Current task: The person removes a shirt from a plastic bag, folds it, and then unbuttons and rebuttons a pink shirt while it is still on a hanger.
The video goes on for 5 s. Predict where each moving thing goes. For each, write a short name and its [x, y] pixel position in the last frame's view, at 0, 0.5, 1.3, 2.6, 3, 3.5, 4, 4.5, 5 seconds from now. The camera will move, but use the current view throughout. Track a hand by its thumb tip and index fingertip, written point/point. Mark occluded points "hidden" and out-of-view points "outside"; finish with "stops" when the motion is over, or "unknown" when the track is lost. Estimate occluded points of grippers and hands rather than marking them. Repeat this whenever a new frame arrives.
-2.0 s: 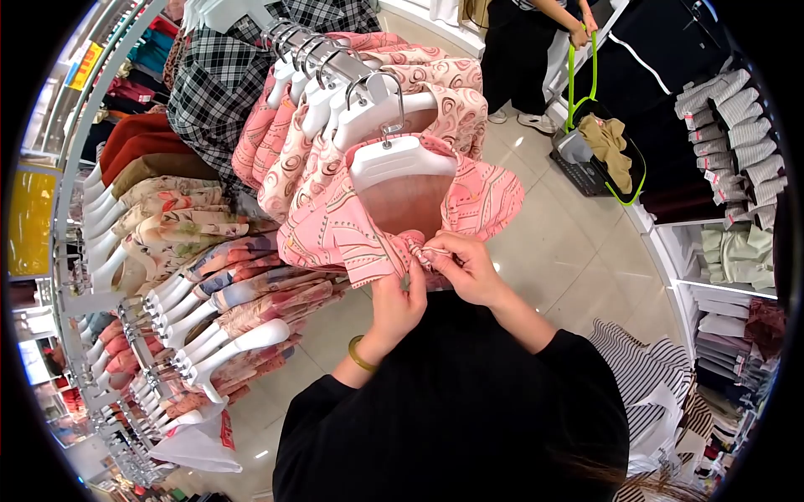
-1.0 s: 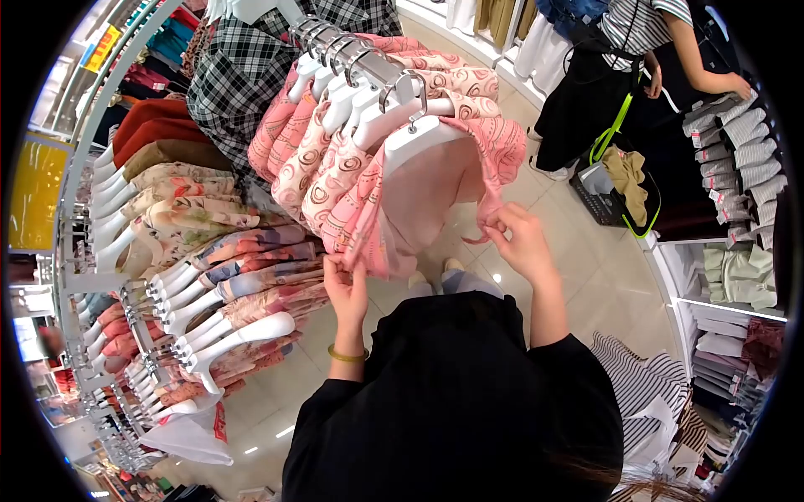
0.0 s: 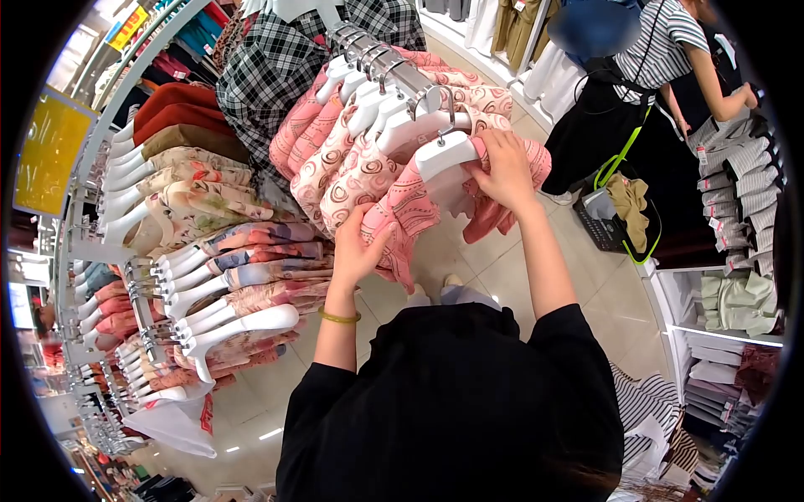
pink patterned shirt: [433, 201] [436, 201] [437, 224] [428, 207] [425, 204] [427, 208] stops
left hand: [392, 226]/[379, 208] [390, 219]/[371, 202] [398, 296]/[393, 283] [369, 286]/[365, 265] [420, 298]/[407, 250] [427, 288]/[417, 269] [409, 275]/[404, 268] [404, 265]/[424, 252] [397, 268]/[436, 263]
right hand: [472, 167]/[477, 137] [506, 178]/[509, 140] [503, 254]/[507, 241] [496, 245]/[485, 242] [436, 280]/[430, 252] [441, 261]/[439, 256] [444, 258]/[438, 266] [453, 257]/[440, 253] [465, 260]/[445, 261]

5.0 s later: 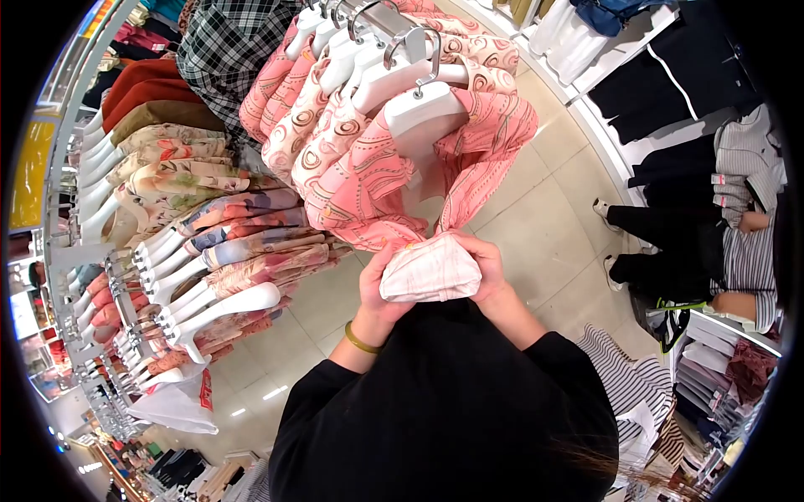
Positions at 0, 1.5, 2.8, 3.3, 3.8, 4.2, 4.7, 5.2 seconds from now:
pink patterned shirt: [418, 178] [422, 159] [421, 196] [420, 206] [424, 217] [443, 218] [465, 213] [523, 248]
left hand: [381, 244]/[425, 239] [368, 157]/[358, 127] [287, 201]/[303, 181] [312, 232]/[319, 203] [335, 247]/[346, 223] [357, 245]/[355, 234] [395, 228]/[391, 220] [529, 338]/[530, 308]
right hand: [459, 234]/[436, 235] [484, 127]/[491, 91] [535, 145]/[521, 132] [503, 173]/[495, 169] [507, 179]/[502, 179] [524, 194]/[523, 195] [543, 221]/[541, 223] [577, 253]/[566, 211]

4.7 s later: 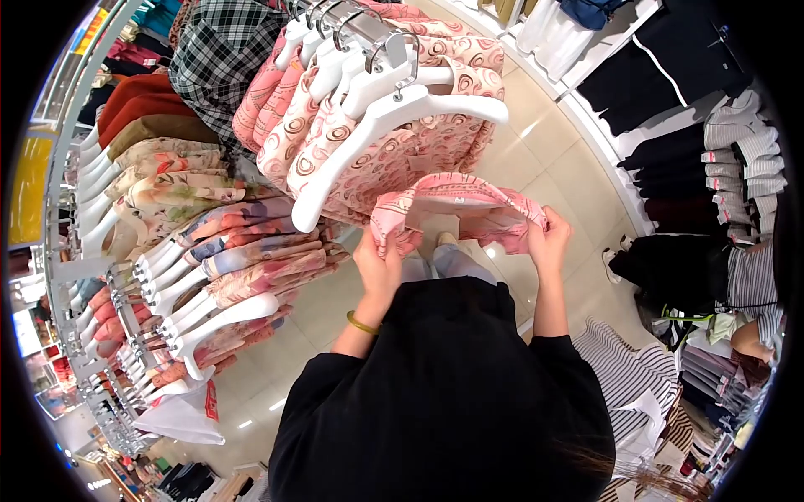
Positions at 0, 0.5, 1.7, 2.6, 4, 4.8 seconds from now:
pink patterned shirt: [457, 211] [515, 241] [567, 265] [468, 244] [327, 454] [222, 435]
left hand: [389, 229]/[385, 222] [527, 330]/[525, 301] [494, 354]/[515, 336] [446, 204]/[464, 205] [311, 449]/[312, 435] [193, 451]/[190, 456]
right hand: [535, 215]/[534, 217] [568, 242]/[555, 202] [660, 188]/[644, 170] [480, 261]/[471, 230] [326, 457]/[304, 428] [226, 443]/[216, 428]

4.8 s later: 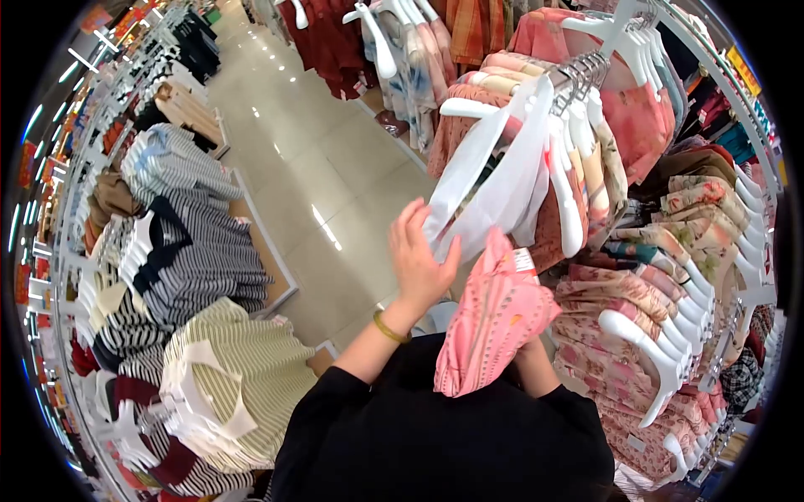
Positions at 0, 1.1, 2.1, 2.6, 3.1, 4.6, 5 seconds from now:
pink patterned shirt: [494, 316] [479, 138] [477, 161] [478, 156] [507, 186] [489, 60] [489, 60]
white plastic bag with red logo: [496, 182] [474, 160] [480, 165] [483, 158] [497, 173] [493, 154] [507, 161]
left hand: [453, 231]/[436, 212] [422, 143]/[418, 148] [409, 137]/[389, 147] [415, 136]/[400, 145] [421, 145]/[406, 148] [405, 189]/[401, 183] [403, 191]/[399, 185]
right hand: [485, 329]/[490, 290] [495, 137]/[511, 124] [490, 182]/[509, 171] [481, 170]/[500, 168] [466, 209]/[483, 209] [551, 64]/[555, 59] [551, 68]/[556, 68]

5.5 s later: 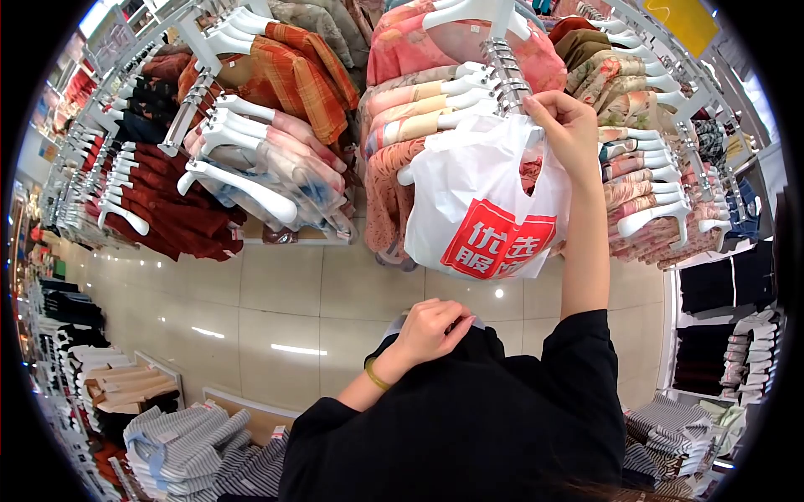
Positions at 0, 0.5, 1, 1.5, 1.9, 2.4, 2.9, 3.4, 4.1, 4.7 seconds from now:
pink patterned shirt: [530, 172] [530, 172] [530, 172] [530, 172] [530, 172] [530, 172] [530, 172] [530, 172] [538, 216] [555, 224]
white plastic bag with red logo: [487, 203] [490, 203] [491, 202] [489, 205] [486, 208] [486, 205] [499, 213] [499, 237] [482, 247] [487, 238]
left hand: [470, 318]/[464, 317] [476, 314]/[468, 312] [460, 308]/[454, 307] [507, 405]/[536, 361] [578, 473]/[629, 487] [511, 499]/outside [603, 464]/[718, 352] [463, 273]/[448, 246] [454, 277]/[460, 251] [460, 276]/[463, 251]
right hand: [525, 104]/[527, 106] [535, 149]/[540, 125] [545, 139]/[545, 126] [552, 144]/[557, 132] [547, 147]/[564, 143] [548, 154]/[558, 155] [577, 212]/[570, 208] [544, 306]/[547, 302] [497, 282]/[491, 253] [556, 231]/[557, 205]

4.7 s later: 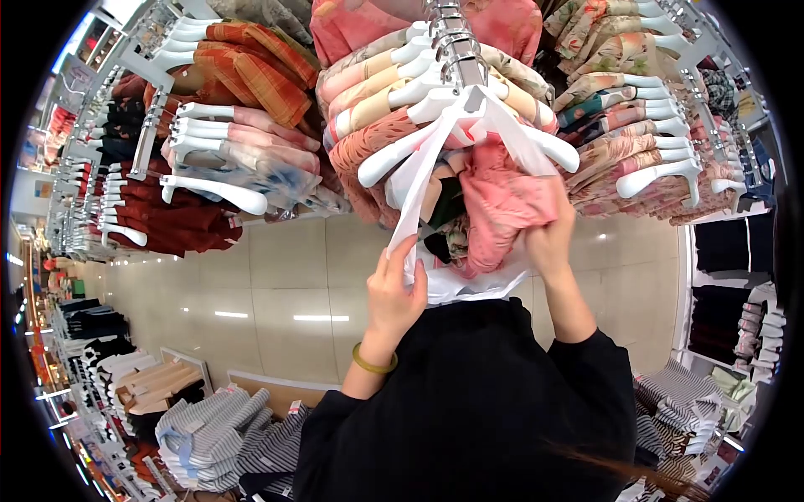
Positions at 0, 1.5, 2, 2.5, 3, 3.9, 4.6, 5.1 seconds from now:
pink patterned shirt: [502, 207] [684, 374] [699, 429] [699, 415] [668, 398] [682, 439] [675, 454] [686, 467]
white plastic bag with red logo: [462, 207] [479, 188] [571, 258] [583, 281] stops
left hand: [416, 260]/[414, 235] [486, 354]/[485, 345] [607, 402]/[630, 377] [648, 364]/[653, 340] [628, 388]/[635, 365] [610, 406]/[629, 374] [656, 373]/[659, 368] [669, 399]/[686, 391]
right hand: [528, 202]/[526, 172] [567, 363]/[550, 342] [640, 388]/[644, 366] [677, 408]/[678, 400] [602, 407]/[599, 396] [650, 423]/[657, 409] [641, 441]/[648, 423] [639, 460]/[644, 437]

